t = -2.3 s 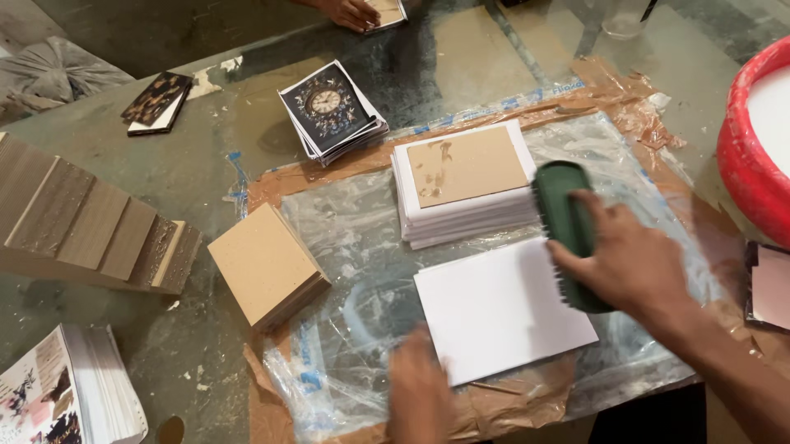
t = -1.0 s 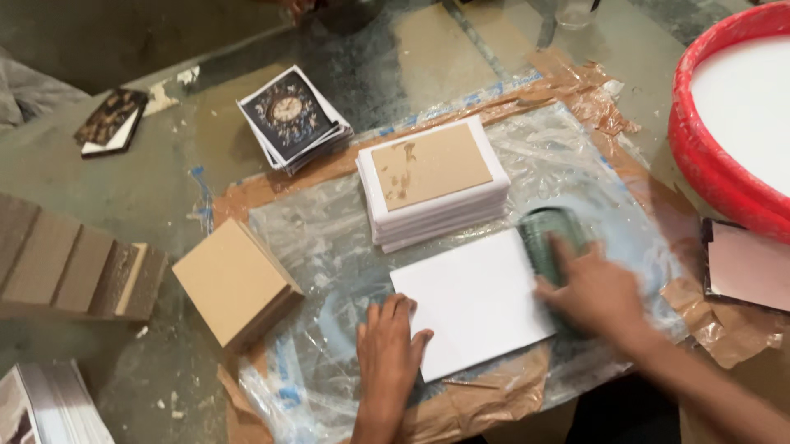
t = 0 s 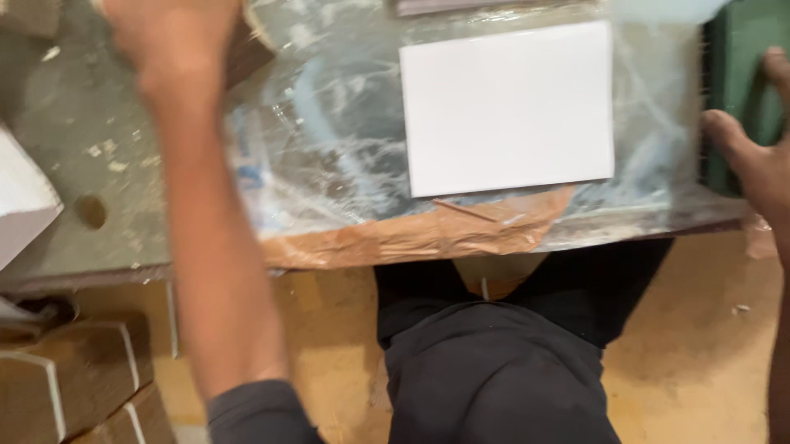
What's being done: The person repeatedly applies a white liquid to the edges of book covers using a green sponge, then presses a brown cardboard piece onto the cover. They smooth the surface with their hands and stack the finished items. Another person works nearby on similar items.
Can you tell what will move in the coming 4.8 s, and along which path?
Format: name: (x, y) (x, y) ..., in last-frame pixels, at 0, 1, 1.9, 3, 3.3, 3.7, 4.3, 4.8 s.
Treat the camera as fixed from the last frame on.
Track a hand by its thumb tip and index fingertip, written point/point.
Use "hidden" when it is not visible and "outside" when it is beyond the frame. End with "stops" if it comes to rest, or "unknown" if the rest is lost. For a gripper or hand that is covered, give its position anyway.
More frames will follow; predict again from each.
green scrubbing brush: (748, 92) outside outside outside outside outside outside (786, 73)
brown cardboard piece: hidden (545, 117) (531, 123) (531, 123) (531, 123) (536, 123) outside outside
white cover sheet: (507, 110) (507, 110) (507, 110) (528, 124) (530, 126) (543, 124) outside outside
left hand: outside (474, 196)/(508, 155) (464, 107)/(439, 50) (436, 78)/(422, 73) (440, 69)/(427, 68) (483, 167)/(451, 69) outside (431, 165)/(424, 57)
right hand: (712, 113)/(754, 77) (619, 168)/(637, 120) (551, 128)/(561, 95) (532, 151)/(561, 107) (529, 155)/(560, 104) (549, 155)/(580, 100) (736, 187)/(773, 139) (731, 81)/outside

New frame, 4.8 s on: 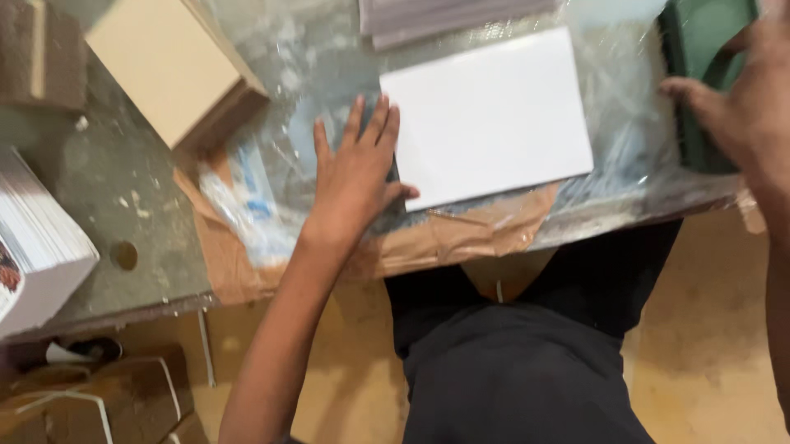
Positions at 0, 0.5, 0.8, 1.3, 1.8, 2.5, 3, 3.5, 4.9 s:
green scrubbing brush: (716, 76) (706, 102) (670, 93) (637, 104) (531, 141) (747, 67) (778, 54) stops
brown cardboard piece: (163, 59) (163, 59) (163, 59) (163, 59) (163, 59) (172, 66) outside (503, 144) (502, 142)
left hand: (413, 201)/(391, 110) (413, 219)/(392, 131) (416, 212)/(396, 121) (409, 204)/(397, 124) (656, 197)/(640, 164) (233, 69)/(139, 91) (197, 114)/(161, 88) (462, 216)/(482, 171) (437, 142)/(400, 91)
right hand: (671, 89)/(727, 67) (662, 104)/(671, 101) (635, 93)/(717, 19) (585, 104)/(646, 29) (490, 139)/(545, 45) (700, 69)/outside (594, 177)/(596, 117) (576, 164)/(580, 133) (508, 172)/(511, 124)

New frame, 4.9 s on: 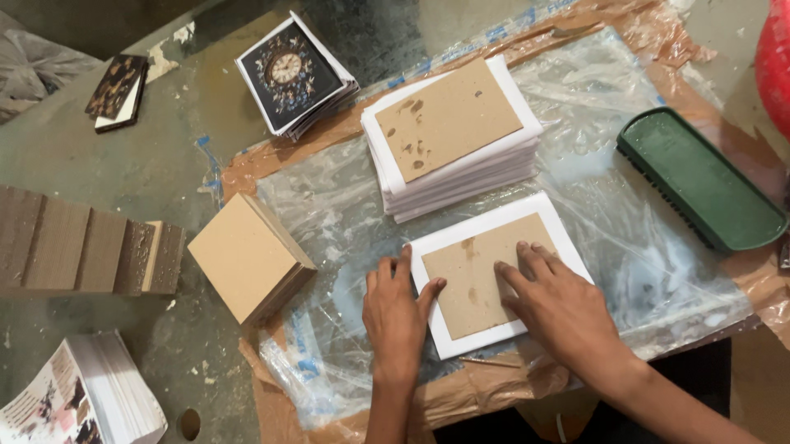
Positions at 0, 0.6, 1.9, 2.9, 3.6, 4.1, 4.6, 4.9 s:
green scrubbing brush: (701, 180) (701, 180) (701, 180) (701, 180) (701, 180) (701, 180) (741, 212) (650, 198)
brown cardboard piece: (496, 275) (496, 275) (496, 275) (496, 275) (473, 170) (452, 119) stops
white cover sheet: (496, 275) (496, 275) (504, 275) (497, 276) (477, 173) (452, 123) stops
left hand: (442, 283)/(406, 247) (443, 281)/(405, 250) (444, 280)/(409, 253) (417, 264)/(406, 259) (432, 219)/(379, 167) (420, 186)/(359, 147) (443, 339)/(423, 276) (441, 339)/(424, 277)
right hand: (506, 301)/(498, 261) (506, 301)/(500, 263) (508, 299)/(503, 262) (507, 298)/(504, 262) (648, 289)/(643, 261) (711, 258)/(719, 221) (703, 249)/(757, 193) (624, 223)/(667, 176)

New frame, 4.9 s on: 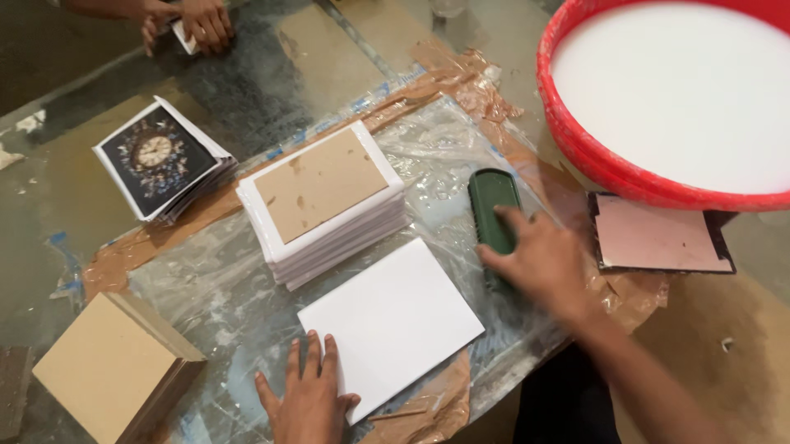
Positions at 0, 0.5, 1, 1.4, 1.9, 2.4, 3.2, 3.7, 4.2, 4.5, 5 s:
green scrubbing brush: (499, 228) (483, 222) (483, 200) stops
black-edged cream cover board: (660, 234) (660, 234) (660, 234) (657, 245) (599, 346) (545, 331) (518, 341) (572, 305) (528, 282) (484, 263) (576, 262)
left hand: (352, 398)/(325, 337) (356, 394)/(329, 331) (358, 392)/(332, 330) (358, 390)/(330, 330) (361, 389)/(333, 331) (361, 387)/(335, 330) (361, 389)/(335, 332) (366, 382)/(341, 329) stops
right hand: (483, 252)/(505, 209) (464, 236)/(500, 197) (702, 297)/(683, 304) (731, 250)/(721, 256) (707, 363)/(694, 355) (655, 360)/(646, 343) (637, 323)/(643, 299) (692, 328)/(697, 312) (654, 319)/(675, 290) (593, 274)/(617, 242) (682, 270)/(693, 244)

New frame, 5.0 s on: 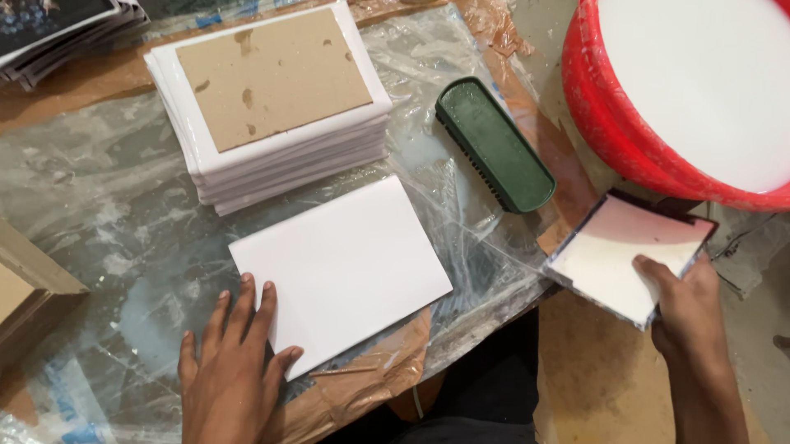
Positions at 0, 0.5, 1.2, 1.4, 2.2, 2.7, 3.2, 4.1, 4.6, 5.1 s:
black-edged cream cover board: (630, 257) (544, 205) (526, 225) (556, 256) (583, 265) (512, 191) (558, 236) (656, 301) (628, 301) (576, 314)
left hand: (301, 349)/(270, 285) (299, 351)/(270, 281) (299, 352)/(270, 281) (300, 352)/(269, 281) (308, 344)/(268, 279) (311, 342)/(269, 278) (315, 340)/(275, 278) (312, 335)/(274, 276) stops
right hand: (639, 259)/(652, 234) (556, 212)/(562, 191) (529, 227)/(560, 202) (561, 260)/(593, 228) (589, 269)/(618, 241) (522, 194)/(574, 170) (566, 243)/(612, 215) (670, 316)/(689, 291) (621, 322)/(671, 305) (577, 335)/(613, 312)

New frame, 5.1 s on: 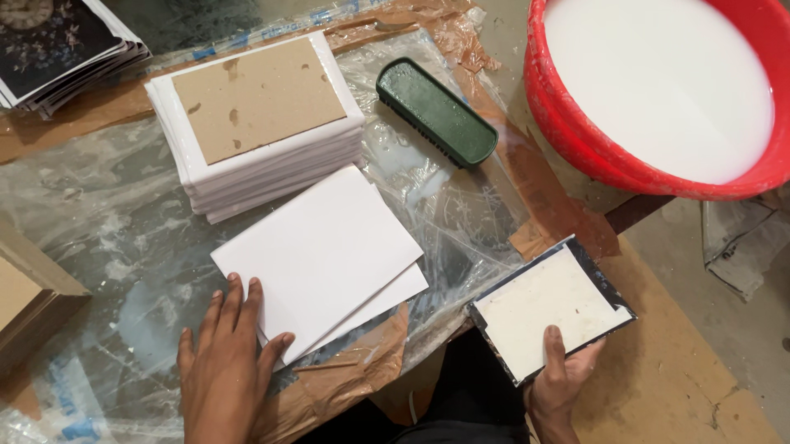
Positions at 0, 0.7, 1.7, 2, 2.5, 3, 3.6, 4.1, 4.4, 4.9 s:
white cover sheet: (317, 261) (317, 261) (317, 261) (317, 261) (317, 261) (317, 261) (315, 268) (300, 272) (308, 276) (322, 282)
black-edged cream cover board: (551, 310) (619, 301) (548, 308) (533, 276) (561, 301) (603, 260) (611, 215) hidden hidden hidden
left hand: (292, 334)/(251, 280) (293, 335)/(252, 279) (296, 336)/(255, 281) (293, 338)/(253, 279) (293, 339)/(254, 284) (291, 342)/(255, 282) (271, 335)/(208, 284) (262, 394)/(211, 358) (264, 394)/(208, 361) (261, 398)/(202, 361)
right hand: (552, 330)/(586, 306) (628, 317)/(623, 293) (555, 323)/(579, 308) (543, 296)/(575, 280) (568, 310)/(598, 283) (623, 266)/(631, 252) (599, 268)/(577, 280) (397, 256)/(393, 223) (402, 258)/(408, 240) (422, 280)/(427, 265)

